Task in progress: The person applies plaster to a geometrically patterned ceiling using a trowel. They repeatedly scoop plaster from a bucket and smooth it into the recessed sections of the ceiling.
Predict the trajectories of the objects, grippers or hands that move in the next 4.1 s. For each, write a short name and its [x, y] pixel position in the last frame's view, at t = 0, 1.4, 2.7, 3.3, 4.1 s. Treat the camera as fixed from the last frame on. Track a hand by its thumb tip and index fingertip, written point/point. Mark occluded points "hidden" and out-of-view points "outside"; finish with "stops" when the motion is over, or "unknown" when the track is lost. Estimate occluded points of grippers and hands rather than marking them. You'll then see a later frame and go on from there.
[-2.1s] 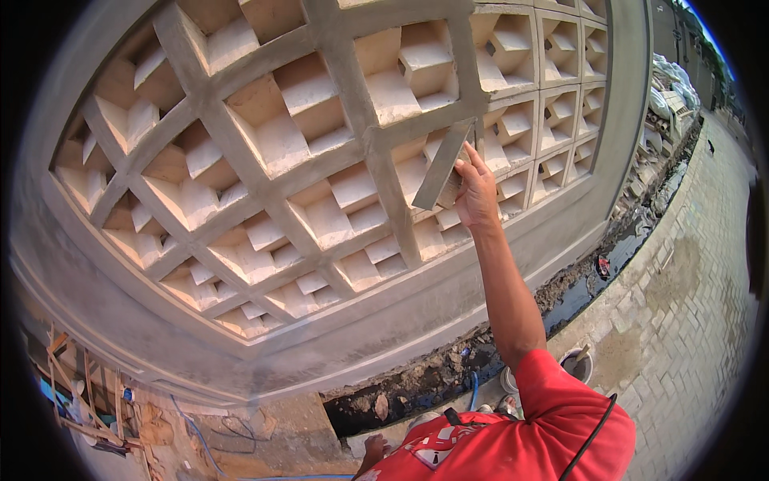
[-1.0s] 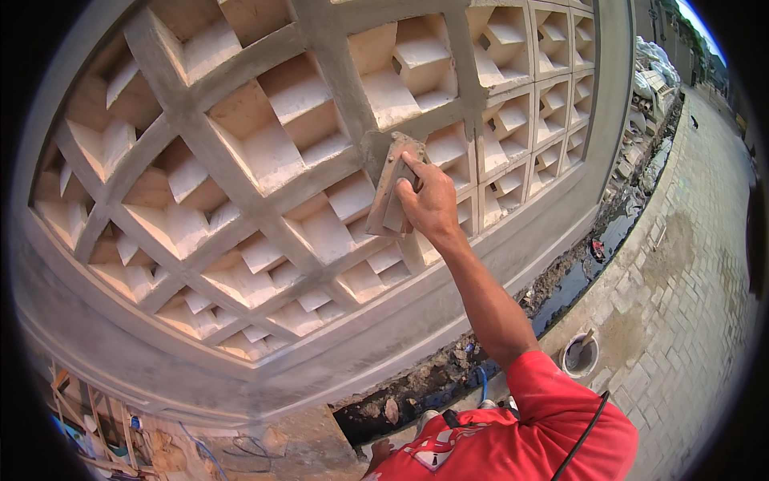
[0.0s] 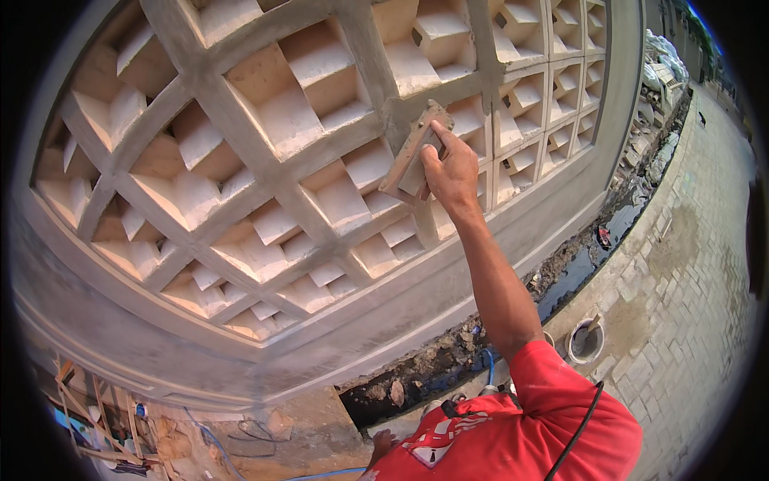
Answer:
rectangular metal plastering trowel: [416, 152] [422, 133] [474, 114] [426, 139] [439, 127]
left hand: [391, 428]/[392, 429] [386, 419]/[387, 420] [387, 410]/[387, 410] [408, 430]/[404, 425] [405, 418]/[404, 418]
right hand: [425, 148]/[432, 124] [428, 138]/[438, 117] [481, 112]/[485, 96] [449, 133]/[454, 113] [459, 116]/[461, 97]

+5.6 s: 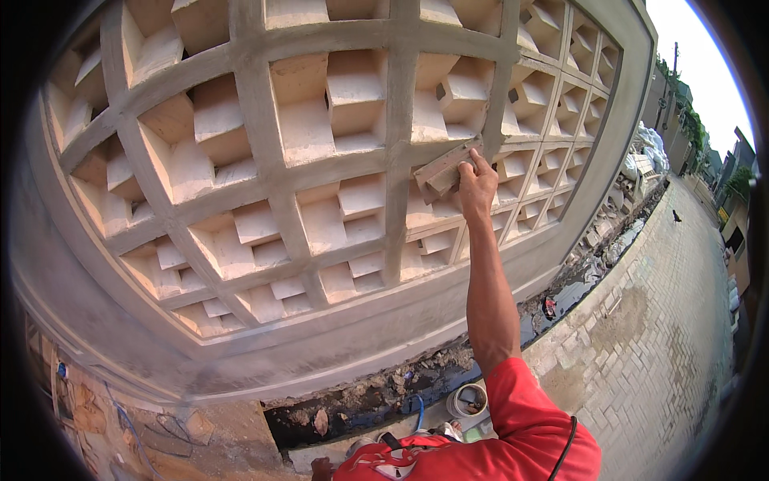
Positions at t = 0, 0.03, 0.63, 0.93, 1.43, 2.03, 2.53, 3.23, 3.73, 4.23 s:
rectangular metal plastering trowel: [448, 168] [436, 174] [495, 144] [491, 185] [491, 197] [491, 179] [492, 173] [490, 146] [489, 94] [507, 251]
left hand: [328, 451]/[328, 452] [328, 451]/[328, 453] [336, 452]/[338, 454] [354, 458]/[356, 459] [376, 462]/[373, 461] [373, 450]/[370, 449] [370, 446]/[370, 448] [375, 459]/[370, 454] [367, 415]/[364, 416] [354, 441]/[353, 442]
right hand: [464, 168]/[471, 153] [452, 174]/[460, 157] [500, 151]/[499, 125] [494, 185]/[491, 161] [491, 197]/[485, 175] [493, 183]/[489, 159] [494, 178]/[491, 154] [494, 154]/[491, 129] [491, 101]/[487, 78] [509, 258]/[505, 236]

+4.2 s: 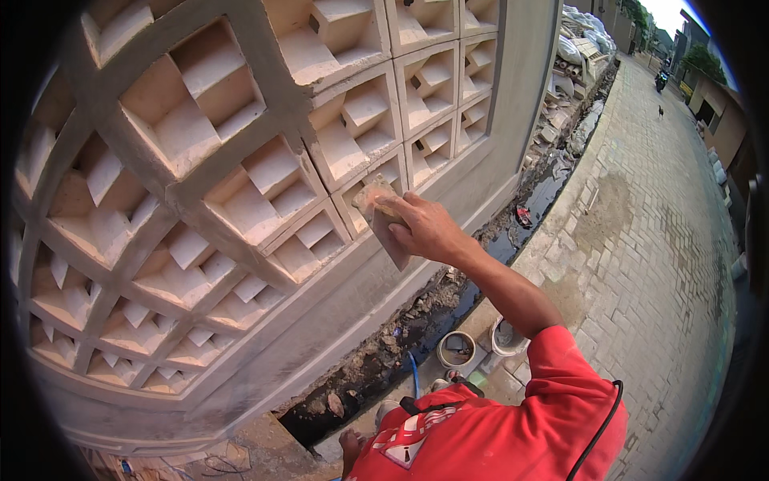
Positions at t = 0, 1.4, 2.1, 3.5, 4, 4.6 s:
rectangular metal plastering trowel: [386, 221] [495, 361] [458, 345] [209, 244] [217, 244] [199, 233]
left hand: [351, 429]/[352, 428] [367, 433]/[367, 434] [400, 428]/[395, 426] [331, 422]/[332, 422] [337, 442]/[337, 443] [327, 430]/[326, 428]
right hand: [393, 229]/[378, 203] [501, 352]/[500, 352] [454, 351]/[460, 352] [227, 263]/[202, 216] [232, 252]/[206, 210] [208, 247]/[193, 191]

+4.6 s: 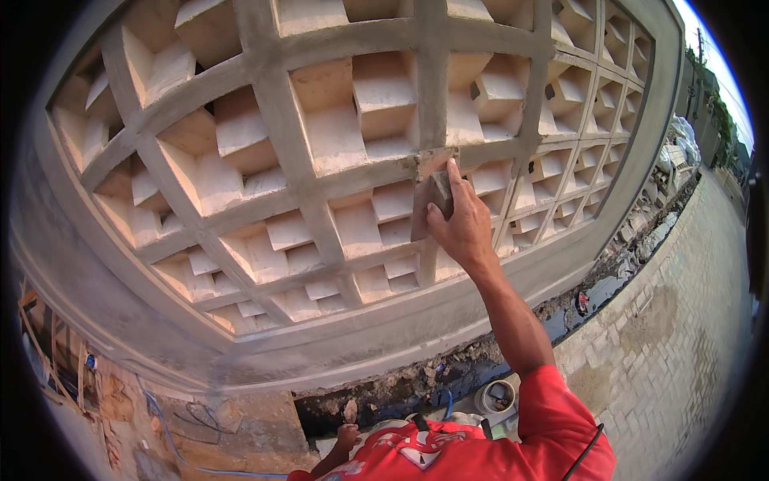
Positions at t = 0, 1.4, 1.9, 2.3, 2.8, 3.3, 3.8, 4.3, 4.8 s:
rectangular metal plastering trowel: [434, 194] [419, 206] [441, 194] [440, 199] [433, 188] [430, 193] [415, 193] [406, 209] [430, 177]
left hand: [357, 426]/[356, 425] [355, 423]/[355, 420] [359, 421]/[359, 418] [359, 422]/[358, 420] [360, 420]/[358, 423] [356, 419]/[357, 417] [352, 413]/[352, 411] [346, 413]/[346, 412] [345, 412]/[344, 412]
right hand: [433, 208]/[451, 159] [429, 216]/[432, 170] [440, 212]/[451, 166] [440, 214]/[450, 169] [439, 208]/[440, 165] [439, 216]/[440, 169] [417, 213]/[431, 167] [409, 223]/[423, 177] [420, 199]/[441, 158]

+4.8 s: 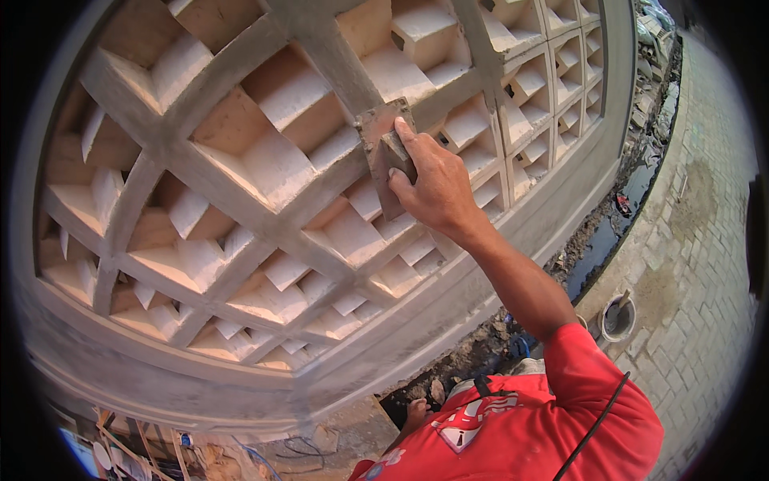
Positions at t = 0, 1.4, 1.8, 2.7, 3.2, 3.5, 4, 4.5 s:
rectangular metal plastering trowel: [392, 158] [428, 198] [427, 199] [428, 200] [442, 224] [530, 251] [583, 342] [576, 335]
left hand: [426, 401]/[426, 400] [443, 401]/[443, 401] [447, 403]/[448, 403] [443, 399]/[446, 405] [450, 404]/[450, 404] [449, 405]/[450, 406] [493, 409]/[489, 407] [510, 409]/[500, 405]
right hand: [392, 185]/[393, 132] [438, 207]/[417, 166] [444, 206]/[414, 171] [444, 204]/[418, 164] [462, 234]/[439, 196] [543, 243]/[525, 231] [589, 332]/[587, 334] [574, 343]/[577, 344]

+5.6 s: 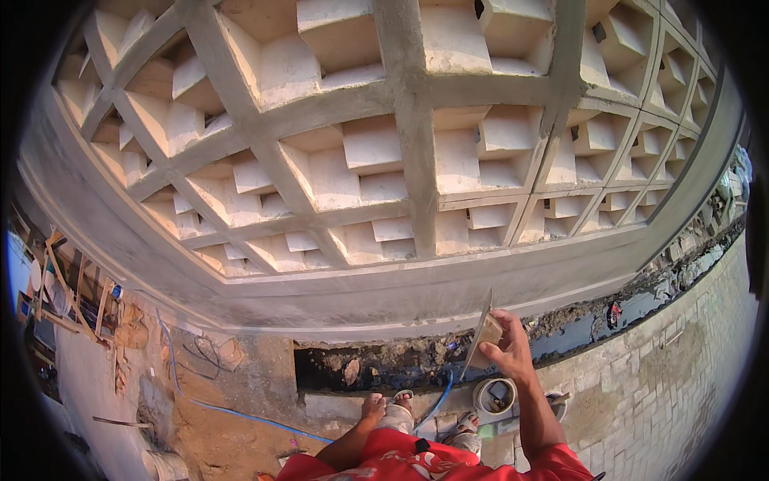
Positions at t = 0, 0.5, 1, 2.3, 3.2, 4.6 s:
rectangular metal plastering trowel: [481, 337] [410, 147] [414, 134] [395, 123] [392, 161] [445, 178]
left hand: [384, 398]/[380, 396] [341, 396]/[342, 400] [343, 394]/[344, 394] [330, 393]/[330, 390] [328, 389]/[329, 388] [342, 393]/[341, 396]
right hand: [482, 347]/[493, 311] [420, 181]/[426, 117] [420, 171]/[427, 108] [395, 138]/[435, 101] [390, 175]/[413, 132] [451, 195]/[443, 144]

